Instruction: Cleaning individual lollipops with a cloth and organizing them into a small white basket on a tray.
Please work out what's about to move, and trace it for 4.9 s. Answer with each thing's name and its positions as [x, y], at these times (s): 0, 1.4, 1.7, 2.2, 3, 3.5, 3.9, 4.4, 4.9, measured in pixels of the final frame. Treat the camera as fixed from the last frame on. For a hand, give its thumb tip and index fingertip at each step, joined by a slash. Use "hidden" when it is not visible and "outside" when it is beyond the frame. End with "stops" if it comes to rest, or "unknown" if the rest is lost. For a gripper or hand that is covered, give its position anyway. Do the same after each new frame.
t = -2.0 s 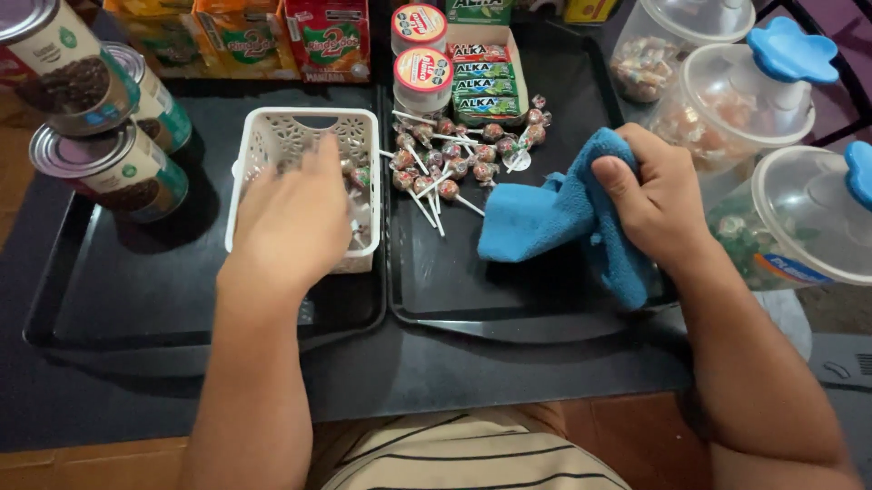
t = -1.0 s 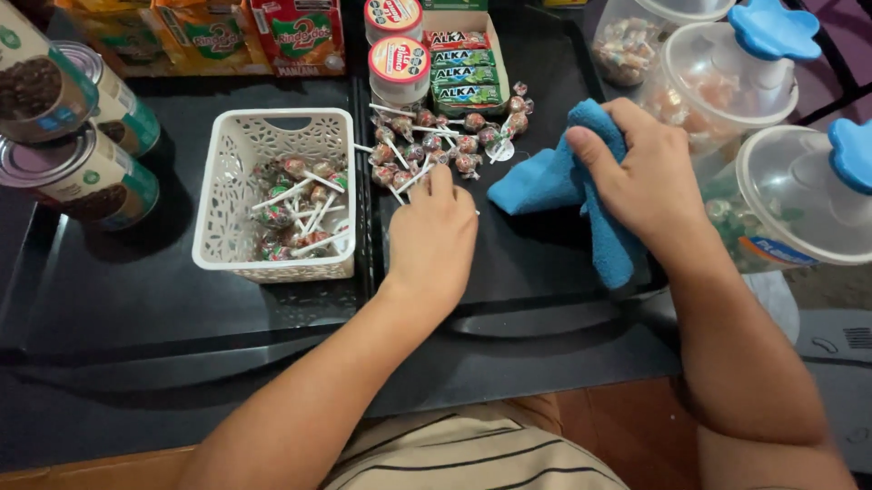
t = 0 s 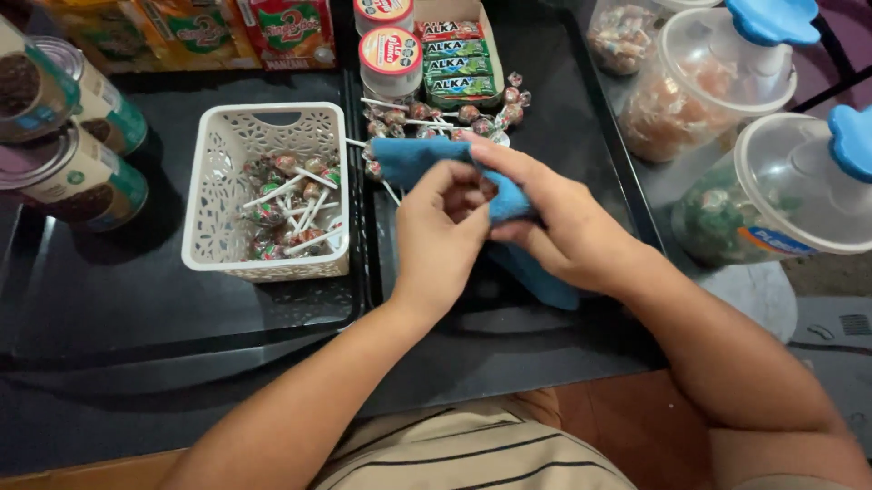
blue cloth: [497, 204] [557, 182] [559, 176] [525, 228] [548, 199] [587, 172] [563, 181] [541, 227] [532, 253]
wrapped lollipop: [460, 157] [460, 157] [460, 157] [460, 157] [460, 157] [460, 157] [495, 212] [521, 201] [433, 151]
left hand: [496, 206]/[489, 191] [441, 188]/[443, 190] [446, 189]/[451, 193] [492, 216]/[495, 183] [326, 143]/[338, 104] [436, 162]/[452, 137] [472, 214]/[479, 217] [533, 224]/[525, 207] [452, 159]/[428, 123]
right hand: [494, 228]/[477, 148] [549, 148]/[550, 116] [563, 126]/[551, 106] [513, 202]/[495, 154] [571, 156]/[579, 122] [596, 112]/[608, 98] [576, 122]/[553, 110] [556, 188]/[517, 112] [531, 203]/[510, 194]

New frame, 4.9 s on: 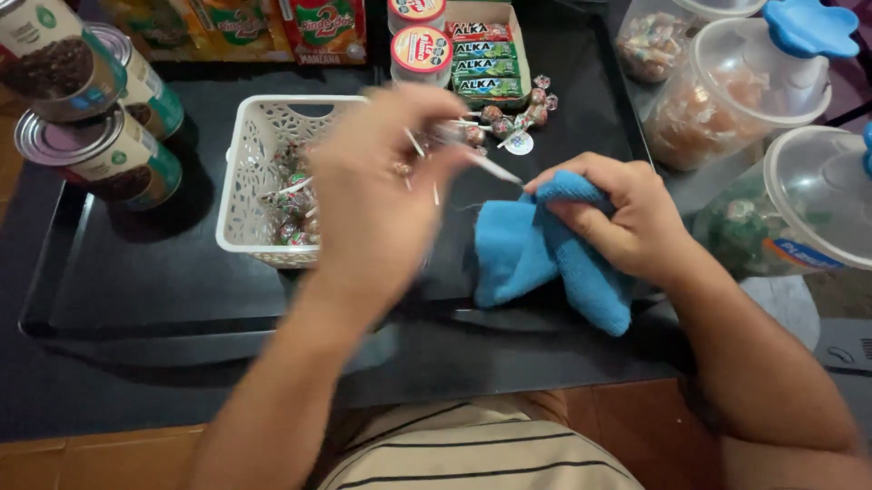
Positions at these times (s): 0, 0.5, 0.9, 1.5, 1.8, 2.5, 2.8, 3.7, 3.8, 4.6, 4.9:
blue cloth: [552, 252] [578, 199] [574, 179] [552, 228] [555, 222] [565, 208] [559, 198] [578, 174] [574, 174] [546, 243] [547, 250]
wrapped lollipop: hidden hidden hidden [512, 177] [445, 163] [283, 127] [282, 141] [279, 185] stops
wrapped lollipop: [406, 172] [406, 172] [406, 172] [406, 172] [406, 172] [406, 172] [406, 172] [488, 187] [523, 183] [517, 174] [496, 171]
left hand: [481, 154]/[462, 117] [436, 190]/[456, 175] [439, 201]/[447, 193] [535, 197]/[503, 183] [529, 211]/[549, 180] [286, 138]/[296, 91] [371, 133]/[410, 97] [487, 198]/[482, 198] [519, 189]/[506, 195] [528, 201]/[501, 168] [514, 176]/[515, 150]
right hand: [554, 203]/[533, 193] [566, 171]/[570, 121] [595, 126]/[576, 93] [529, 223]/[531, 153] [568, 214]/[543, 134] [570, 166]/[575, 107] [564, 158]/[571, 103] [582, 134]/[587, 86] [587, 139]/[568, 93] [537, 216]/[545, 123] [531, 229]/[551, 122]

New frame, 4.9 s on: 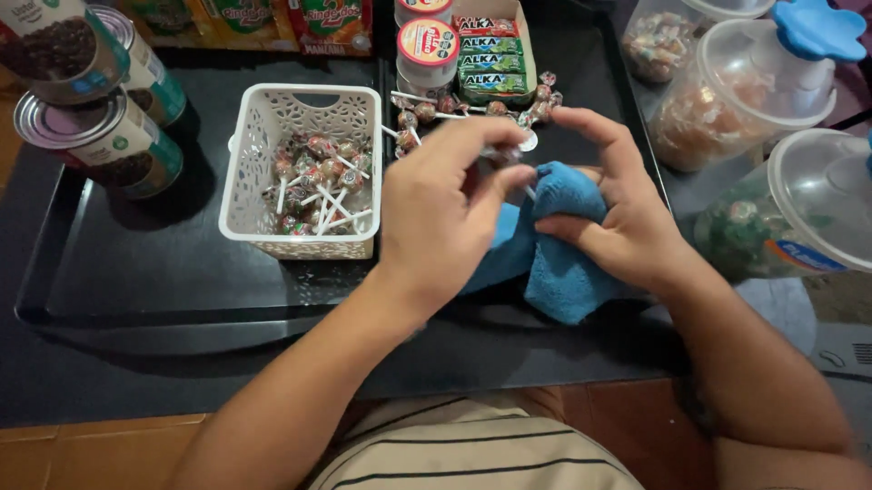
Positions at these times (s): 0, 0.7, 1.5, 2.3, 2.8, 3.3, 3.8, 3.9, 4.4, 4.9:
blue cloth: [552, 245] [583, 190] [528, 201] [558, 251] [589, 197] [591, 185] [601, 187] [608, 180] [535, 209] [547, 240]
wrapped lollipop: [439, 142] [439, 142] [495, 207] [457, 117] hidden hidden hidden hidden hidden hidden
wrapped lollipop: [463, 130] [463, 130] [463, 130] [463, 130] [463, 130] [463, 130] [493, 171] [499, 179] [534, 204] [524, 165]
left hand: [522, 169]/[524, 142] [454, 204]/[455, 195] [506, 197]/[505, 187] [474, 112]/[447, 81] [471, 158]/[496, 105] [482, 180]/[478, 158] [459, 207]/[481, 177] [478, 187]/[483, 178] [534, 198]/[526, 175] [522, 185]/[523, 160]
right hand: [535, 223]/[559, 116] [580, 154]/[601, 94] [525, 225]/[489, 171] [556, 201]/[541, 126] [596, 131]/[601, 123] [604, 120]/[607, 118] [618, 113]/[621, 106] [625, 105]/[633, 103] [536, 200]/[512, 145] [531, 207]/[521, 133]

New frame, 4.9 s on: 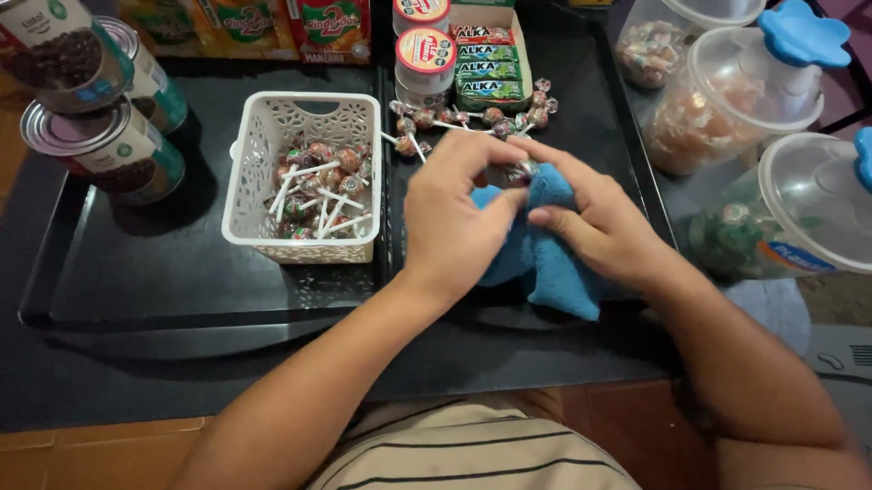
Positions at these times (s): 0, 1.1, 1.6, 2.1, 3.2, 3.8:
blue cloth: [545, 245] [573, 208] [593, 233] [598, 164] [579, 281] [590, 270]
wrapped lollipop: hidden hidden hidden [516, 129] hidden [445, 138]
left hand: [520, 192]/[521, 167] [466, 189]/[476, 167] [476, 157]/[476, 172] [509, 141]/[519, 147] [554, 196]/[547, 181] [428, 147]/[442, 112]
right hand: [529, 213]/[519, 140] [621, 149]/[599, 116] [550, 212]/[537, 155] [652, 94]/[696, 138] [550, 205]/[531, 148] [567, 184]/[553, 177]

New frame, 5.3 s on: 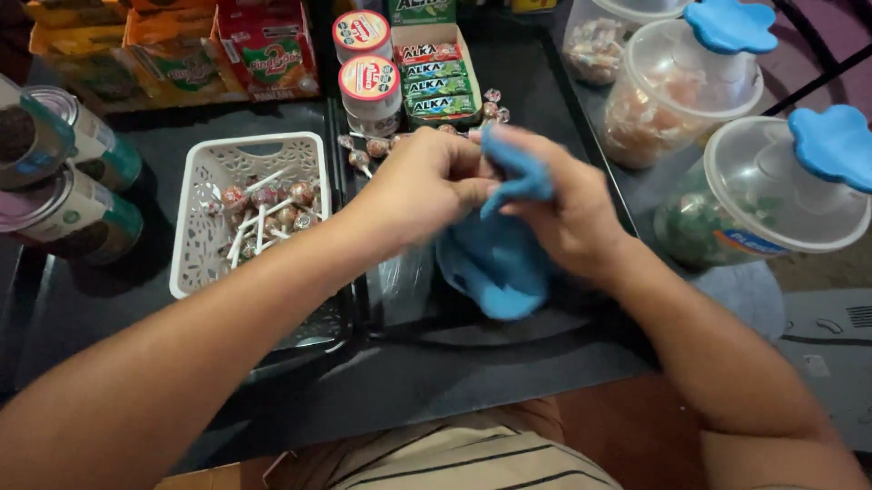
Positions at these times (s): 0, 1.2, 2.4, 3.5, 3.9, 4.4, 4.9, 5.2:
blue cloth: [497, 231] [518, 242] [494, 228] [494, 256] [483, 232] [507, 247] [497, 219] [500, 233]
wrapped lollipop: [346, 163] [346, 163] [483, 154] [472, 165] hidden hidden hidden hidden
wrapped lollipop: [484, 177] [266, 267] hidden hidden hidden hidden hidden hidden
wrapped lollipop: [379, 147] [379, 147] [379, 147] [379, 147] [379, 147] [413, 149] [446, 150] [478, 158]
left hand: [497, 192]/[492, 197] [265, 266]/[255, 280] [511, 166]/[496, 165] [485, 173]/[465, 184] [239, 215]/[265, 225] [374, 142]/[386, 147] [445, 166]/[446, 173] [506, 164]/[457, 177]
right hand: [489, 199]/[497, 127] [501, 195]/[500, 187] [492, 198]/[498, 121] [499, 205]/[506, 211] [491, 188]/[484, 167] [500, 202]/[477, 166] [512, 182]/[495, 122] [497, 212]/[506, 127]

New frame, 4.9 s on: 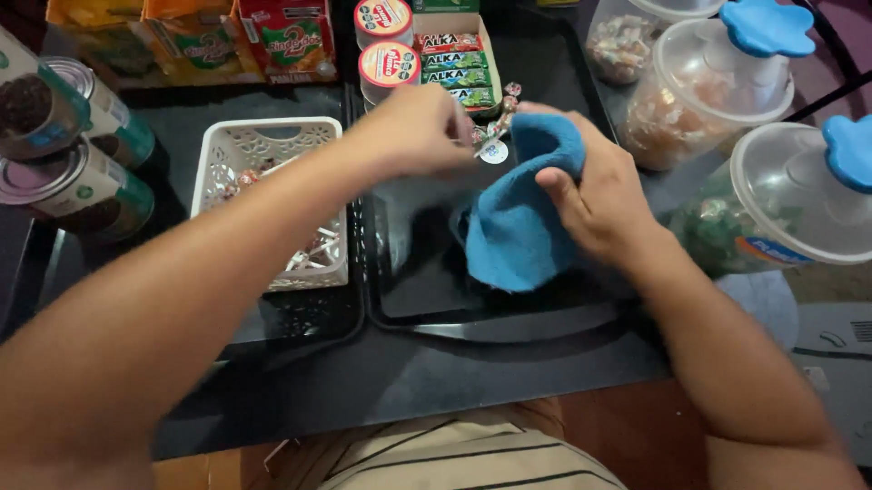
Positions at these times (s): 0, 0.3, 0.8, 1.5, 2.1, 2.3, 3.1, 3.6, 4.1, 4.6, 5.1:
blue cloth: [522, 211] [523, 226] [558, 266] [547, 279] [558, 231] [560, 230] [545, 229] [547, 193] [517, 250] [549, 210] [560, 227]
wrapped lollipop: [470, 139] [509, 146] [544, 212] [450, 140] hidden hidden hidden hidden hidden hidden hidden
wrapped lollipop: [416, 128] [416, 128] [416, 128] [416, 128] [416, 128] [436, 130] [540, 141] [474, 177] hidden hidden hidden
left hand: [467, 155]/[467, 162] [535, 155]/[486, 166] [535, 251]/[533, 210] [457, 139]/[431, 116] [323, 128]/[317, 131] [422, 139]/[438, 146] [549, 165]/[549, 161] [474, 191]/[486, 163] [476, 205]/[489, 221] [295, 161]/[296, 170] [338, 186]/[337, 162]
right hand: [542, 174]/[525, 112] [522, 204]/[536, 118] [560, 249]/[562, 175] [512, 221]/[535, 226] [546, 167]/[571, 180] [554, 153]/[572, 181] [529, 189]/[550, 97] [600, 151]/[537, 97] [493, 235]/[487, 196] [564, 140]/[559, 139] [538, 167]/[567, 178]

